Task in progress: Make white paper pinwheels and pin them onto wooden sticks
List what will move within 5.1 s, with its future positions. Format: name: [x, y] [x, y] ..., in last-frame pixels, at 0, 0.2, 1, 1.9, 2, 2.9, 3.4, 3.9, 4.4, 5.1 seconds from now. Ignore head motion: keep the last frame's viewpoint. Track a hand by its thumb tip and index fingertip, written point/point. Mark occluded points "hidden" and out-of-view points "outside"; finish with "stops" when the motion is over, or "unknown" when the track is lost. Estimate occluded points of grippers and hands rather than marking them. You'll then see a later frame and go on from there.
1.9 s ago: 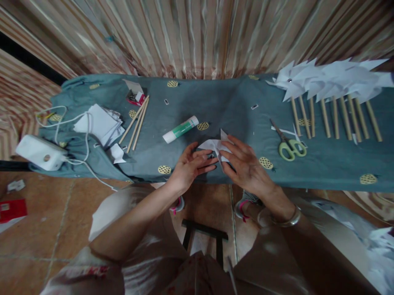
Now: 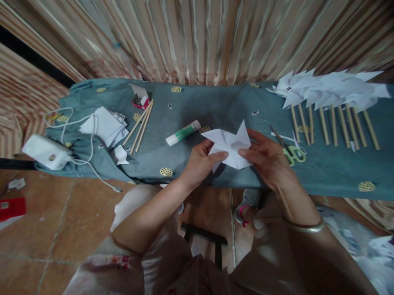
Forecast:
white paper pinwheel: [230, 147] [233, 151] [230, 151] [217, 147] [216, 148] [229, 149] [232, 150] stops
left hand: [232, 154]/[229, 145] [234, 157]/[232, 146] [232, 154]/[231, 148] [217, 151]/[217, 146] [216, 151]/[216, 146] [127, 102]/[130, 103] [136, 99]/[139, 97] [139, 101]/[140, 101] [140, 101]/[141, 101] [139, 98]/[137, 99]
right hand: [237, 150]/[238, 130] [234, 154]/[237, 134] [229, 154]/[235, 136] [215, 148]/[220, 135] [215, 149]/[220, 136] [231, 149]/[232, 138] [237, 151]/[235, 138] stops

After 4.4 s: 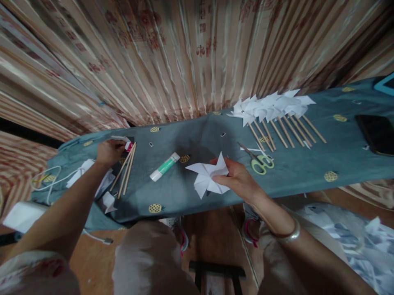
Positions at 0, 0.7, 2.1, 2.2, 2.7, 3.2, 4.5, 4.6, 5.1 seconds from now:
white paper pinwheel: [209, 176] [209, 176] [207, 177] [207, 177] [208, 176] [208, 170] [224, 161] [222, 162] [214, 167]
small metal thumbtack: hidden hidden hidden hidden [162, 164] [194, 165] hidden hidden hidden
left hand: [125, 147]/[127, 146] [124, 145]/[123, 145] [112, 139]/[113, 139] [110, 140]/[110, 140] [160, 158]/[157, 160] [195, 167]/[194, 168] [210, 170]/[211, 173] [203, 161]/[210, 165] [217, 172]/[213, 172]
right hand: [212, 178]/[210, 165] [212, 178]/[209, 165] [210, 179]/[207, 167] [210, 179]/[207, 167] [210, 177]/[208, 168] [208, 170]/[209, 161] [224, 163]/[224, 153] [222, 164]/[222, 154] [213, 168]/[217, 157]

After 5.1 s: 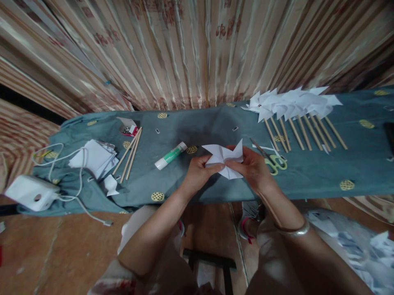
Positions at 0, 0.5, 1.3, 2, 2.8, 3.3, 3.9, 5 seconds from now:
white paper pinwheel: [225, 161] [202, 143] [200, 146] [204, 148] [207, 148] [216, 152] [220, 153] [225, 159]
small metal thumbtack: hidden [216, 171] hidden hidden hidden [224, 171] [224, 173] [229, 166]
left hand: [229, 166]/[223, 167] [205, 150]/[202, 148] [200, 150]/[199, 147] [206, 151]/[204, 150] [208, 151]/[207, 151] [217, 156]/[215, 156] [223, 159]/[221, 158] [231, 167]/[226, 170]
right hand: [224, 161]/[228, 150] [232, 150]/[232, 145] [212, 175]/[212, 179] [216, 173]/[214, 176] [222, 179]/[221, 185] [227, 170]/[224, 172] [226, 174]/[223, 176] [231, 169]/[229, 170]

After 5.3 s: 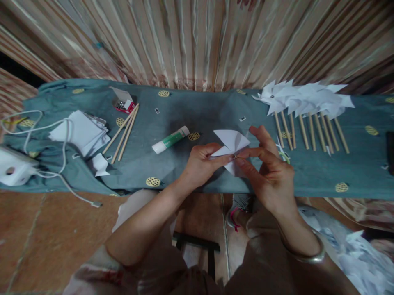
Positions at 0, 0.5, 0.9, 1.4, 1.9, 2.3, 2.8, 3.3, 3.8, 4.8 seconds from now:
white paper pinwheel: [233, 148] [233, 148] [233, 149] [233, 150] [233, 150] [233, 150] [232, 151] [229, 151] [230, 156] [227, 152]
small metal thumbtack: [234, 157] [234, 156] [234, 157] [234, 157] [234, 158] [233, 158] [232, 155] [229, 151] [230, 157] [226, 152]
left hand: [238, 157]/[231, 161] [241, 158]/[232, 160] [238, 157]/[231, 160] [241, 158]/[231, 160] [240, 159]/[230, 163] [238, 161]/[230, 162] [235, 157]/[228, 163] [232, 154]/[229, 154] [235, 160]/[230, 162] [229, 153]/[227, 154]
right hand: [238, 159]/[237, 160] [238, 160]/[236, 160] [238, 159]/[236, 160] [238, 160]/[236, 160] [236, 160]/[236, 161] [236, 158]/[235, 159] [233, 157]/[235, 157] [249, 147]/[247, 140] [230, 158]/[233, 153] [242, 151]/[246, 145]

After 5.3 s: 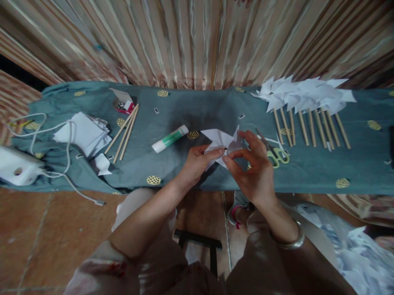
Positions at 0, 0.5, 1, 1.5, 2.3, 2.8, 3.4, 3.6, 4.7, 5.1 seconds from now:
white paper pinwheel: [223, 147] [222, 146] [220, 143] [212, 140] [216, 137] [214, 136] [215, 137] stops
small metal thumbtack: [225, 150] [225, 149] [222, 146] [235, 142] [221, 152] [221, 153] [222, 151] stops
left hand: [227, 150]/[226, 152] [227, 151]/[225, 154] [226, 149]/[223, 150] [214, 143]/[212, 144] [218, 141]/[217, 142] [216, 137]/[216, 143] [217, 139]/[217, 145] stops
right hand: [226, 157]/[227, 161] [227, 155]/[224, 144] [226, 147]/[221, 145] [236, 143]/[233, 143] [220, 154]/[222, 156] [220, 154]/[221, 157] [222, 152]/[224, 155] stops

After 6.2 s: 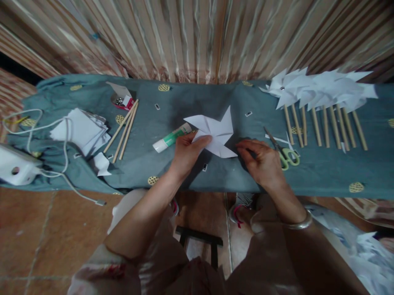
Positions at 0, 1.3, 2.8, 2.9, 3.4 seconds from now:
white paper pinwheel: [214, 135] [211, 134] [222, 145] [226, 146] [228, 146]
small metal thumbtack: [237, 147] [235, 153] [252, 147] [237, 153] [230, 151]
left hand: [212, 136]/[212, 139] [210, 135]/[210, 138] [221, 145]/[220, 153] [225, 147]/[223, 156] [231, 150]/[226, 162]
right hand: [240, 149]/[233, 148] [236, 154]/[229, 154] [252, 149]/[252, 149] [242, 154]/[241, 154] [235, 155]/[231, 156]

